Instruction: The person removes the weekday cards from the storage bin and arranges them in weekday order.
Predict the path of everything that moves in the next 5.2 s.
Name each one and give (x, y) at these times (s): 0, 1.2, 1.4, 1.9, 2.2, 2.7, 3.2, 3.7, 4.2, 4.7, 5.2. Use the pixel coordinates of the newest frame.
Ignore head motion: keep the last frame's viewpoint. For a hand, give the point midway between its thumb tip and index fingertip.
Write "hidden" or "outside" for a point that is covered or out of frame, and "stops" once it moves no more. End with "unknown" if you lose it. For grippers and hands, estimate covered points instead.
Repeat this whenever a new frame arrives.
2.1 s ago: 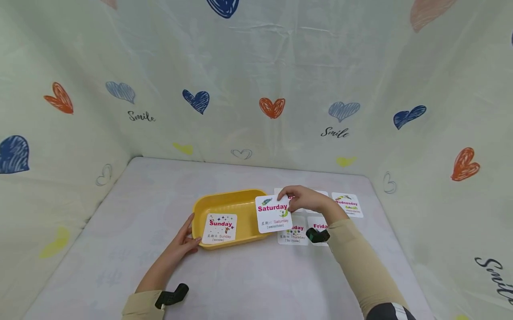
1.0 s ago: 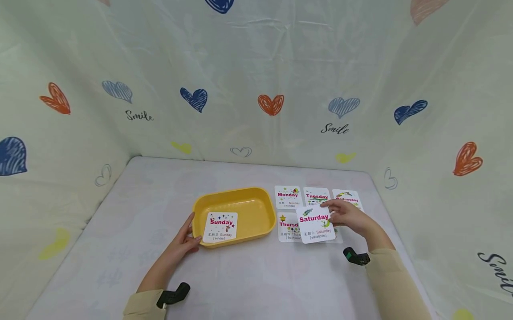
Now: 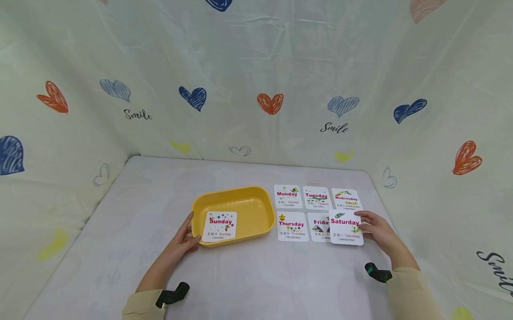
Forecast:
Saturday flashcard: (346, 228) (359, 229) stops
right hand: (357, 221) (366, 226) (366, 226) (364, 227) (363, 227) (363, 228) (363, 229) (362, 227) (330, 212) (300, 211) (267, 214)

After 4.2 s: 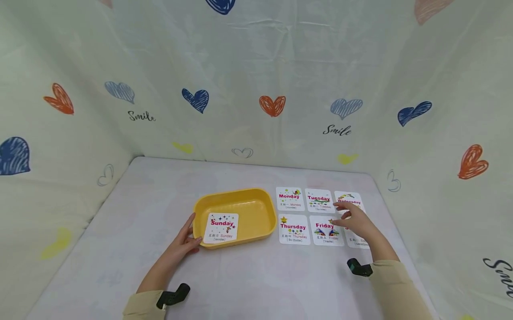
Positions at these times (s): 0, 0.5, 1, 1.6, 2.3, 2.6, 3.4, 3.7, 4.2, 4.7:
Sunday flashcard: (221, 228) (221, 228) (221, 228) (221, 228) (221, 228) (221, 228) (220, 226) (220, 225) (223, 223) (239, 216)
right hand: (332, 215) (302, 214) (268, 216) (238, 222) (229, 223) (229, 223) (228, 219) (229, 217) (231, 216) (248, 208)

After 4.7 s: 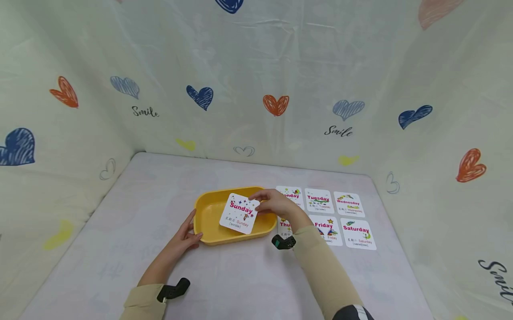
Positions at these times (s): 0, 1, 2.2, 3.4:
Sunday flashcard: (240, 213) (278, 234) (297, 262) (297, 261)
right hand: (249, 206) (289, 224) (306, 251) (307, 251)

